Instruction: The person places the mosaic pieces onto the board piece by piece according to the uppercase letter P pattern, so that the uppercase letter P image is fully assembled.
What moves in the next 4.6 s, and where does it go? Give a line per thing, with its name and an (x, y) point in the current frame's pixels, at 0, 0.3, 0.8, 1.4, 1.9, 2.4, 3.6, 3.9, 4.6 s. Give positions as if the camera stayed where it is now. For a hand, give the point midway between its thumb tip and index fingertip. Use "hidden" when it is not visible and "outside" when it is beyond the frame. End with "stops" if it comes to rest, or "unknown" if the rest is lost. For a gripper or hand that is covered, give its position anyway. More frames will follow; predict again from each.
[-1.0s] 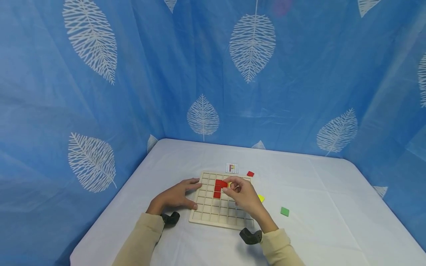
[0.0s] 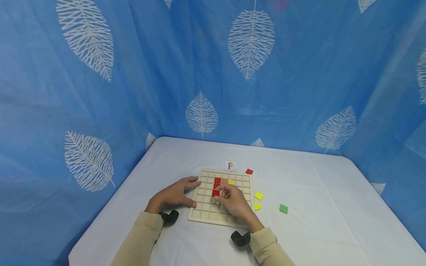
right hand: (216, 195) (216, 197) (216, 200) (216, 201) (215, 202) (215, 202) (225, 176) (237, 166) (251, 159)

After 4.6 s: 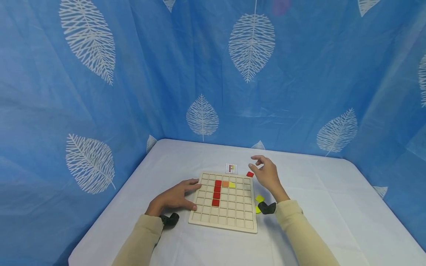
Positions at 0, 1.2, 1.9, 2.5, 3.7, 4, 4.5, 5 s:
red square tile: (250, 174) (250, 174) (249, 174) (250, 174) (251, 172) (251, 168) (250, 163) (250, 161)
right hand: (252, 162) (256, 173) (254, 175) (254, 175) (256, 173) (255, 170) (254, 165) (254, 164)

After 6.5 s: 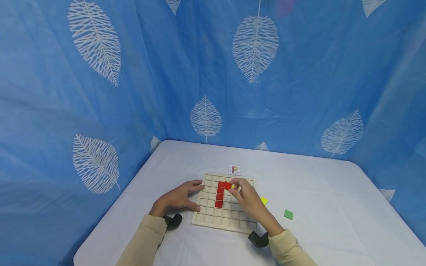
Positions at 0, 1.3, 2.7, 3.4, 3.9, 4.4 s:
red square tile: (227, 185) (218, 209) stops
right hand: (230, 188) (221, 211) stops

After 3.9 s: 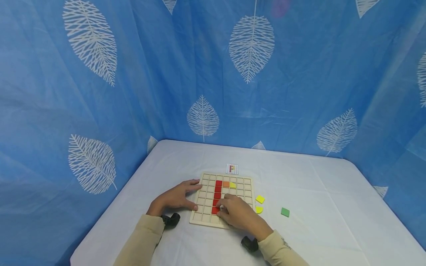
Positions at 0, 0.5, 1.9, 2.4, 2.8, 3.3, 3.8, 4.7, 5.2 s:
right hand: (218, 213) (218, 213) (261, 189) (274, 187) (278, 193) (282, 203) (283, 211) (286, 216) (287, 216)

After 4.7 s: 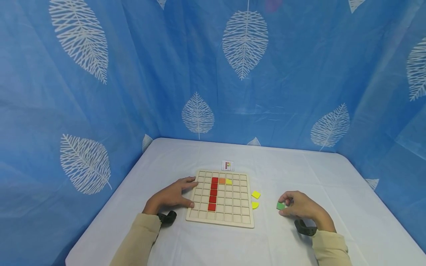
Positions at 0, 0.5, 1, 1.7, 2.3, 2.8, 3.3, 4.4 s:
green square tile: (281, 206) (281, 206) (281, 207) (280, 206) (279, 197) (275, 190) (269, 187) (251, 172)
right hand: (282, 211) (282, 211) (282, 211) (281, 210) (280, 201) (277, 193) (270, 189) (251, 175)

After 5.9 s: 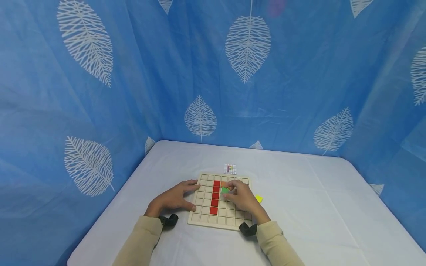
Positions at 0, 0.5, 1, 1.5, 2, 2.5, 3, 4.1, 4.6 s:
right hand: (225, 192) (224, 197) (223, 199) (223, 199) (223, 199) (223, 199) (224, 196) (245, 185) (259, 190)

